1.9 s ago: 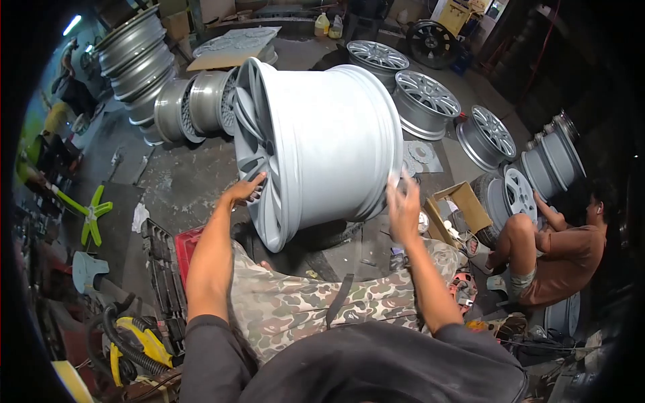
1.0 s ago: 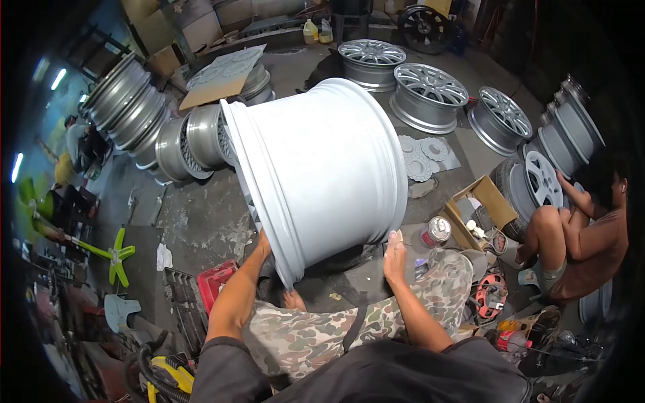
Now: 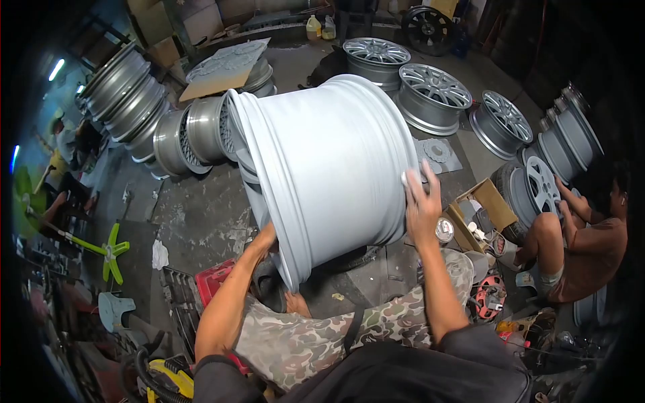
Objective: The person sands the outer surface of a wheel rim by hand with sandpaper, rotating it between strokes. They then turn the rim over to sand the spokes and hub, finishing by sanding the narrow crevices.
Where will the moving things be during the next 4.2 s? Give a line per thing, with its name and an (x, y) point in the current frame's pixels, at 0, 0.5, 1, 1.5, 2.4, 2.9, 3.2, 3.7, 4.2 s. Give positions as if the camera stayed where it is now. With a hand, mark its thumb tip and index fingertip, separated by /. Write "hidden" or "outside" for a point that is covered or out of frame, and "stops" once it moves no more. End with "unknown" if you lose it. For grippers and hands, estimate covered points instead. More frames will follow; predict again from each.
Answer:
light grey primed wheel rim: (324, 173) (325, 179) (320, 183) (313, 180) (302, 173) (303, 171) (308, 174) (308, 172) (290, 176)
small white-faced sandpaper piece: (406, 178) (400, 146) (409, 210) (297, 147) (294, 188) (293, 211) (247, 91) (230, 107) (280, 197)
left hand: (287, 224)/(289, 224) (264, 193)/(264, 205) (249, 167)/(261, 169) (243, 172)/(281, 179) (252, 173)/(278, 186) (254, 174)/(281, 185) (252, 174)/(284, 183) (253, 174)/(283, 180) (241, 174)/(261, 180)
right hand: (409, 186)/(409, 171) (407, 161)/(401, 145) (417, 227)/(412, 212) (302, 170)/(297, 153) (286, 162)/(279, 147) (299, 231)/(290, 220) (243, 90)/(248, 91) (236, 114)/(235, 106) (288, 207)/(276, 195)

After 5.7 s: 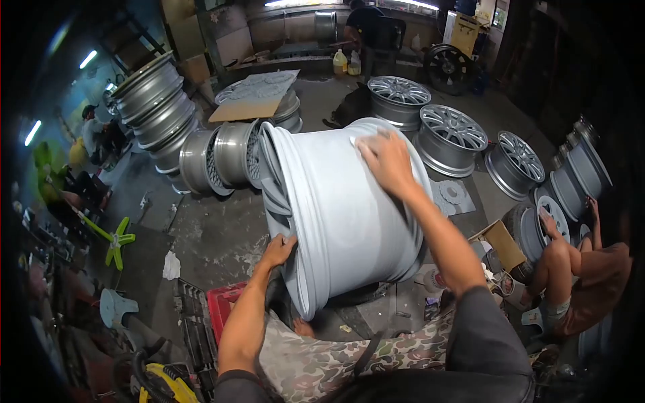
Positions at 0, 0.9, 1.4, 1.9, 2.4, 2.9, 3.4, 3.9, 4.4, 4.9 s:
small white-faced sandpaper piece: (356, 141) (354, 125) (410, 240) (423, 220) (422, 260) (426, 261) (433, 219) (408, 155) (405, 155) (347, 186)
left hand: (292, 237)/(285, 242) (297, 241)/(289, 251) (280, 226)/(279, 237) (290, 228)/(291, 238) (292, 218)/(295, 233) (292, 218)/(294, 236) (296, 226)/(302, 238) (305, 236)/(314, 253) (298, 233)/(308, 242) (266, 210)/(274, 222)
right hand: (360, 150)/(361, 142) (356, 126)/(360, 125) (416, 252)/(415, 237) (427, 234)/(425, 219) (417, 271)/(418, 259) (415, 267)/(423, 259) (430, 221)/(432, 216) (412, 157)/(414, 158) (409, 159)/(409, 159) (357, 203)/(355, 188)

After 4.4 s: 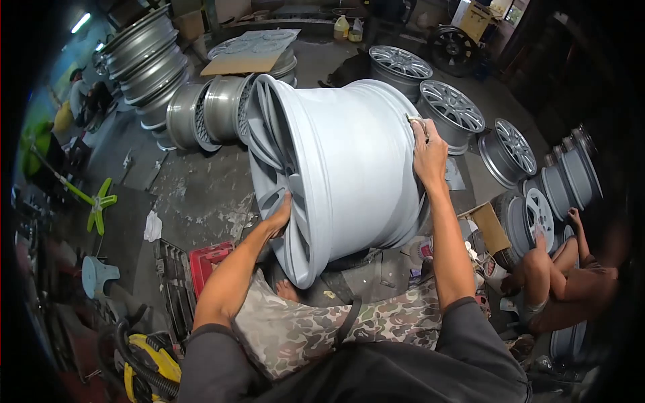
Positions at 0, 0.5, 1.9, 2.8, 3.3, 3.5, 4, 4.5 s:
small white-faced sandpaper piece: (412, 120) (353, 143) (281, 81) (275, 88) (280, 79) (335, 169) (312, 106) (344, 89)
left hand: (289, 191)/(297, 201) (260, 163)/(268, 177) (281, 156)/(308, 154) (286, 159)/(310, 155) (283, 156)/(310, 155) (285, 157)/(312, 156) (285, 159)/(309, 153) (282, 157)/(306, 154)
right hand: (417, 124)/(416, 125) (361, 161)/(360, 146) (283, 83)/(282, 82) (282, 102)/(284, 98) (281, 80)/(279, 83) (341, 189)/(337, 173) (317, 128)/(309, 110) (344, 93)/(344, 94)

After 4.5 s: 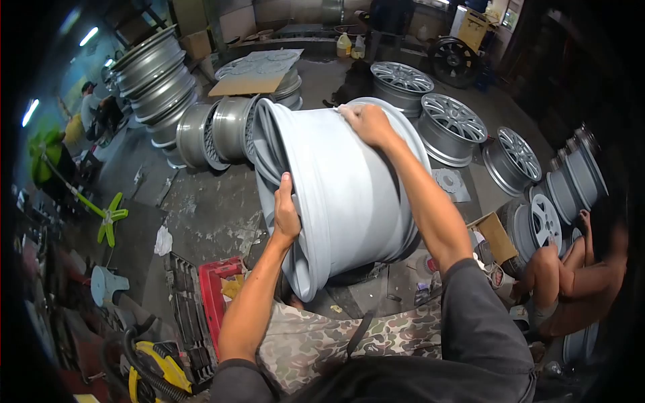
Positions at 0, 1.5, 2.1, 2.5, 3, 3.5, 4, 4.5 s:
light grey primed wheel rim: (341, 191) (343, 186) (346, 190) (346, 193) (345, 198) (329, 196) (323, 195) hidden
small white-faced sandpaper piece: (343, 109) (408, 152) (401, 127) (411, 272) (479, 255) hidden hidden hidden
left hand: (284, 175)/(308, 172) (282, 177)/(313, 182) (284, 182)/(306, 179) (282, 181)/(304, 177) (285, 186)/(280, 171) (269, 189)/(265, 178) (267, 187)/(263, 176) unknown
right hand: (342, 113)/(343, 114) (416, 139)/(415, 127) (408, 140)/(406, 131) (415, 280)/(415, 268) (481, 256)/(479, 258) (386, 318)/(387, 316) (419, 305)/(427, 295) (425, 296)/(428, 292)

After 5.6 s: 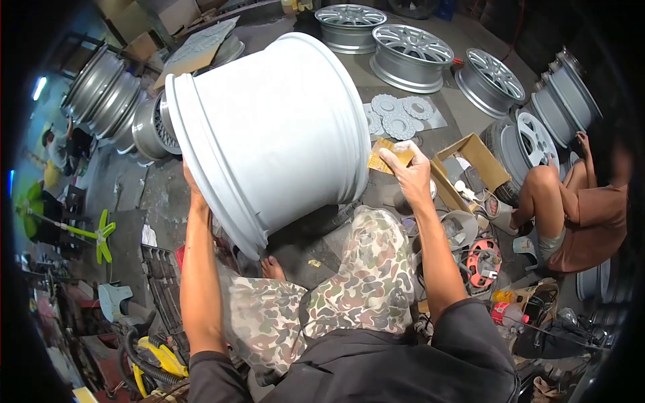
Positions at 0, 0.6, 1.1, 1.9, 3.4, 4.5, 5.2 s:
light grey primed wheel rim: hidden hidden hidden (273, 138) (287, 139) (273, 140) (272, 146)
yellow sandpaper piece: (388, 157) (375, 171) (374, 171) (371, 196) (376, 151) (364, 134) (393, 216)
right hand: (383, 154)/(390, 156) (366, 171)/(378, 174) (364, 168)/(384, 177) (357, 196)/(375, 193) (370, 143)/(385, 148) (361, 133)/(364, 149) (385, 216)/(383, 229)

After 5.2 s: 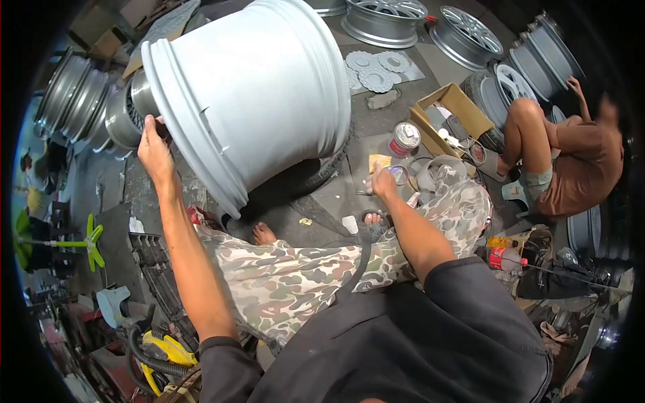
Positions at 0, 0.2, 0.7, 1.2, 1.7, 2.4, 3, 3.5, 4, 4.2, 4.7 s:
light grey primed wheel rim: (250, 99) (250, 102) (246, 113) (245, 93) (235, 93) (224, 87) (230, 91) (230, 91) (222, 87) (211, 88) (205, 89)
small white-faced sandpaper piece: (350, 224) (350, 224) (347, 222) (330, 212) (228, 180) (115, 114) (156, 173) (245, 158) (129, 101) (134, 41) (151, 34)
yellow sandpaper piece: (379, 163) (395, 153) (361, 160) stops
left hand: (145, 119)/(165, 114) (155, 110)/(180, 108) (164, 123)/(177, 108) (169, 125)/(182, 110) (155, 111)/(188, 104) (161, 128)/(189, 139) (149, 131)/(192, 126) (162, 119)/(199, 131) (192, 139)/(191, 129) (183, 130)/(189, 128) (169, 119)/(187, 134)
right hand: (370, 164)/(370, 178) (393, 151)/(375, 164) (346, 235)/(351, 224) (334, 224)/(338, 217) (274, 195)/(268, 183) (167, 113)/(168, 108) (209, 170)/(212, 168) (290, 141)/(293, 133) (211, 110)/(194, 104) (158, 40)/(154, 34) (155, 37)/(161, 34)

